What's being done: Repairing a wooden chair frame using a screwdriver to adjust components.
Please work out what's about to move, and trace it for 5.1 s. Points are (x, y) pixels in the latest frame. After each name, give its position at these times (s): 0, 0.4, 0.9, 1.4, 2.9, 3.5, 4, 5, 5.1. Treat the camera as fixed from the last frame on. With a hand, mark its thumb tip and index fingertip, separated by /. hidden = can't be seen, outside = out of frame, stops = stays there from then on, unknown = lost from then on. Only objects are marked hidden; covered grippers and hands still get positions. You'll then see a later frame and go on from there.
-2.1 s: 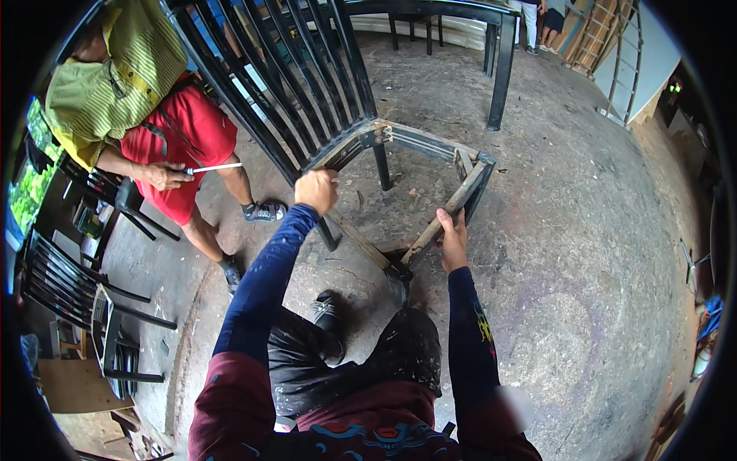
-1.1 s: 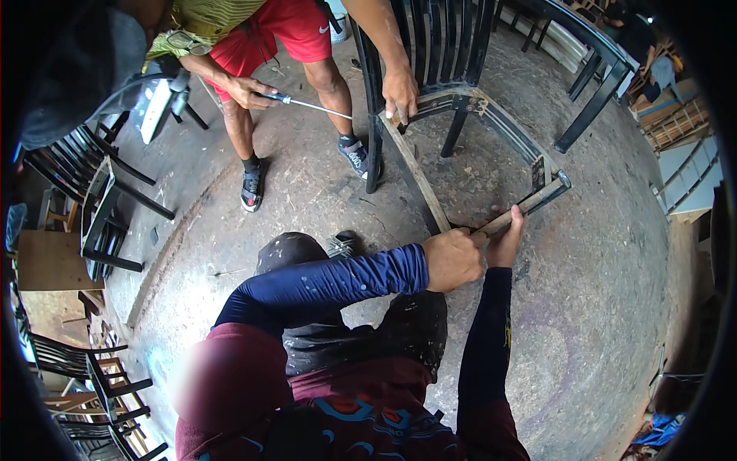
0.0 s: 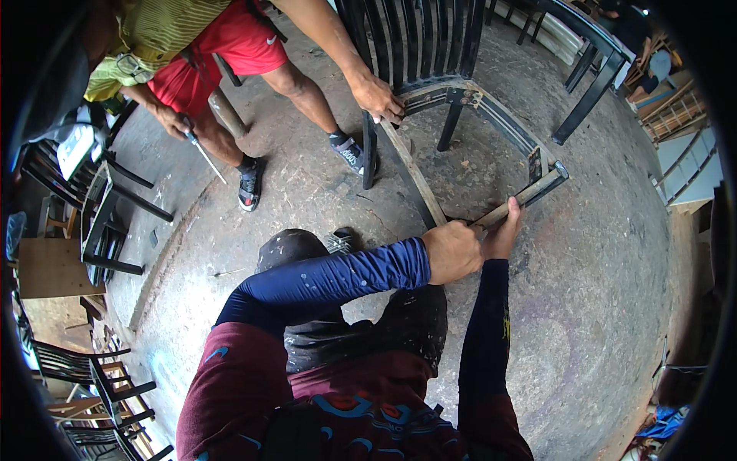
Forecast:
black wooden slat-back chair frame: (428, 106) (434, 100) (432, 95) (433, 90) (431, 90) (422, 91) (457, 105) (460, 94) (459, 94)
left hand: (464, 262)/(458, 259) (461, 263)/(455, 258) (464, 265)/(459, 258) (462, 267)/(479, 260) (463, 267)/(471, 256) (495, 260)/(505, 244) (477, 259)/(514, 233) (491, 237)/(500, 226) (492, 237)/(502, 228)
right hand: (515, 200)/(518, 195) (513, 201)/(517, 193) (509, 189)/(514, 188) (527, 178)/(520, 180) (532, 178)/(512, 180) (542, 179)/(536, 177) (591, 268)/(607, 280) unknown

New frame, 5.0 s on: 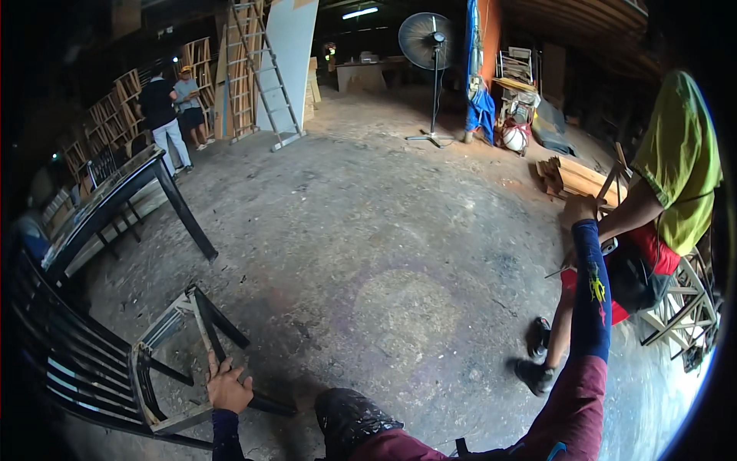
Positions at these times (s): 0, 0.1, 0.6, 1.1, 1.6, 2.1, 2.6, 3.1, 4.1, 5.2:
black wooden slat-back chair frame: (140, 375) (140, 375) (139, 378) (139, 378) (134, 378) (126, 390) (126, 390) (126, 390) (156, 395) (164, 395)
long screwdriver with blue-grey handle: hidden hidden hidden hidden hidden (284, 319) (182, 380) (187, 372) (226, 329) (256, 426)
left hand: (248, 382)/(241, 372) (248, 381)/(242, 371) (248, 380)/(242, 371) (244, 381)/(242, 373) (244, 378)/(246, 373) (266, 384)/(250, 362) (202, 380)/(204, 378) (120, 429)/(111, 438) (176, 404)/(173, 408) (167, 412)/(166, 405)
right hand: (561, 212)/(572, 206) (559, 228)/(571, 223) (513, 262)/(513, 256) (351, 130)/(336, 99) (226, 132)/(225, 119) (181, 271)/(175, 238) (207, 388)/(195, 363) (198, 400)/(193, 386) (240, 348)/(233, 331) (273, 440)/(263, 428)

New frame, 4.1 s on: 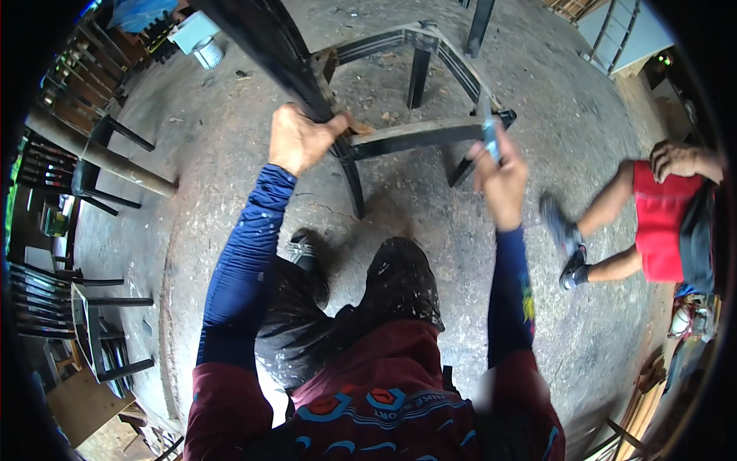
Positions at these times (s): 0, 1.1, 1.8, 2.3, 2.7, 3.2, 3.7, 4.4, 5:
black wooden slat-back chair frame: (340, 86) (348, 95) (349, 96) (347, 94) (345, 88) (345, 91) (343, 86) (352, 66) (350, 67)
long screwdriver with blue-grey handle: (488, 124) (380, 212) (379, 212) (377, 211) (376, 214) (373, 217) (381, 213) (384, 174) (387, 175)
left hand: (344, 115)/(331, 114) (323, 112)/(329, 105) (323, 113)/(329, 105) (323, 114)/(329, 107) (325, 115)/(330, 109) (327, 111)/(330, 107) (329, 107)/(323, 105) (343, 80)/(337, 81) (343, 80)/(338, 81)
right hand: (476, 151)/(485, 131) (389, 247)/(390, 224) (388, 248)/(389, 226) (387, 248)/(387, 226) (387, 246)/(382, 226) (385, 247)/(378, 226) (400, 237)/(384, 224) (393, 203)/(390, 188) (387, 201)/(393, 184)

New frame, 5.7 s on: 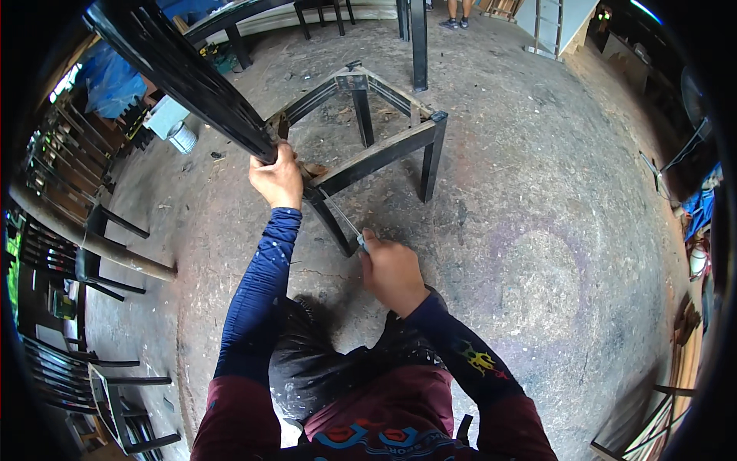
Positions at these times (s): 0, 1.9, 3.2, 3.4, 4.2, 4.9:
long screwdriver with blue-grey handle: (350, 225) (356, 224) (348, 240) (352, 234) stops
left hand: (282, 141)/(282, 145) (285, 144)/(282, 151) (334, 199)/(347, 206) (335, 199)/(348, 205) (333, 197)/(342, 199) (332, 196)/(336, 196)
right hand: (367, 245)/(366, 234) (377, 246)/(375, 228) (366, 262)/(351, 255) (360, 266)/(361, 244) (369, 262)/(371, 230) (373, 274)/(378, 246)

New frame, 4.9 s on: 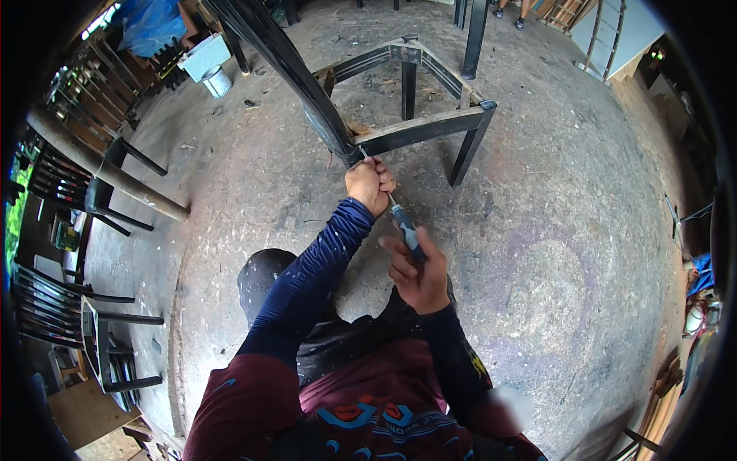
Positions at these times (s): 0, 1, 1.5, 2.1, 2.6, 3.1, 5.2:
long screwdriver with blue-grey handle: (391, 201) (396, 202) (418, 216) (386, 208) (382, 204) (381, 205) (382, 197)
left hand: (372, 159)/(376, 159) (365, 153)/(373, 153) (366, 148)/(377, 151) (362, 160)/(372, 157) (363, 153)/(372, 152) (351, 168)/(349, 163) (360, 154)/(372, 162)
right hand: (403, 243)/(412, 216) (423, 239)/(426, 217) (432, 262)/(440, 238) (399, 242)/(397, 221) (394, 233)/(391, 214) (402, 228)/(389, 218) (395, 222)/(400, 199)

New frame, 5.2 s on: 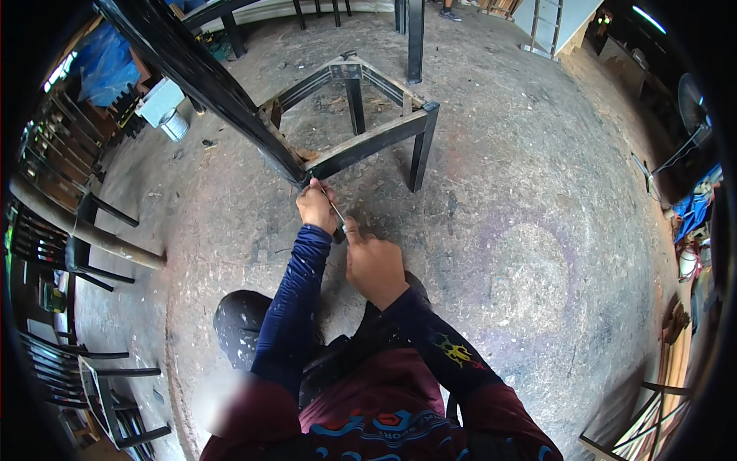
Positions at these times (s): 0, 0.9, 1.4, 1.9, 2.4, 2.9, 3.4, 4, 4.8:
long screwdriver with blue-grey handle: (340, 217) (347, 218) (348, 221) (342, 221) (349, 220) (347, 221) (384, 236) (439, 290) (433, 172)
left hand: (313, 178)/(326, 184) (318, 177)/(332, 182) (316, 177)/(329, 182) (314, 177)/(326, 181) (317, 180)/(330, 186) (311, 177)/(319, 178) (306, 176)/(314, 176) (340, 250)/(344, 250) (217, 147)/(218, 144)
right hand: (353, 239)/(355, 216) (359, 254)/(362, 224) (357, 252)/(353, 233) (358, 251)/(349, 232) (357, 254)/(361, 226) (364, 250)/(367, 231) (412, 273)/(406, 254) (444, 322)/(451, 302) (418, 205)/(425, 196)

